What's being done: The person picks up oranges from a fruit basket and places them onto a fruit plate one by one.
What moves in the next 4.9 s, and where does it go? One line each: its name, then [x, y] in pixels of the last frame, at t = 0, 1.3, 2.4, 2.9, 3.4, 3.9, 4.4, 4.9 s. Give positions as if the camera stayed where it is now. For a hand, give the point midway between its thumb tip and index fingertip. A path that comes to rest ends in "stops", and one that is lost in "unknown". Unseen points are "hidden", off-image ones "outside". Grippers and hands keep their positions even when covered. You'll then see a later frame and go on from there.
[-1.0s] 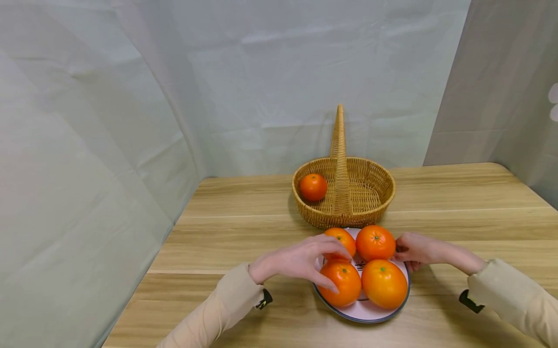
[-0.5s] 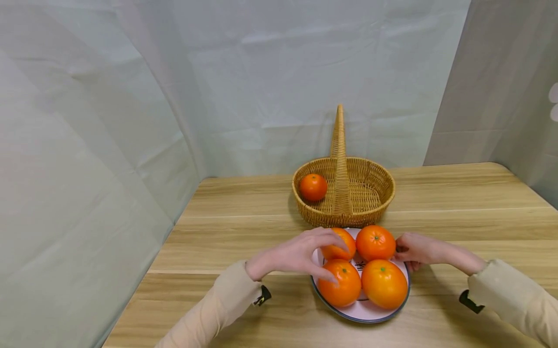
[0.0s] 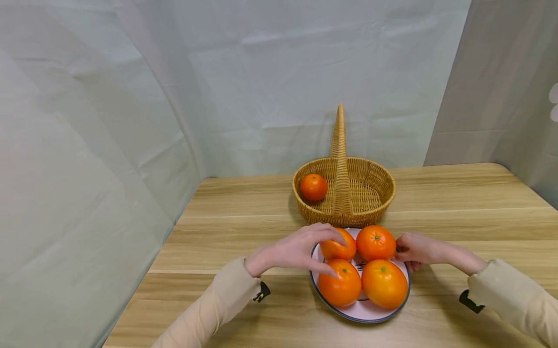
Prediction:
left hand: [331, 262] [312, 226] [300, 191] [300, 187] [302, 184] [305, 182] stops

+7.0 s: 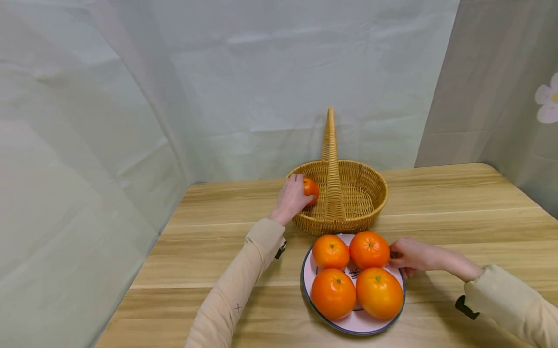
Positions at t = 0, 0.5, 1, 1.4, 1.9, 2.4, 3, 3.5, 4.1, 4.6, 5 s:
reddish orange: [306, 192] [306, 192] [306, 193] [306, 193] [307, 195] [308, 195] [308, 191] [306, 187] [303, 183] [300, 183] [298, 187]

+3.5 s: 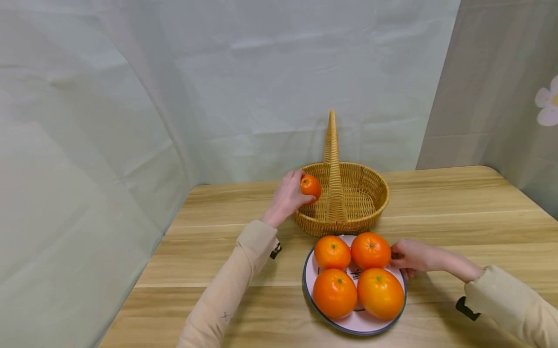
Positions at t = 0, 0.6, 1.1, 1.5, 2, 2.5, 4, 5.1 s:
reddish orange: [308, 189] [305, 184] [302, 184] [300, 188] [300, 192] [300, 199] [328, 229] [345, 246]
left hand: [300, 187] [296, 183] [294, 183] [292, 186] [292, 190] [293, 198] [321, 231] [341, 247]

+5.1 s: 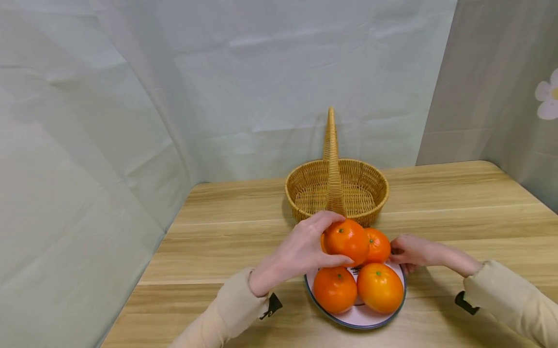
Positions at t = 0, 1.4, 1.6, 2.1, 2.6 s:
reddish orange: [345, 243] [354, 252] stops
left hand: [341, 243] [350, 250] stops

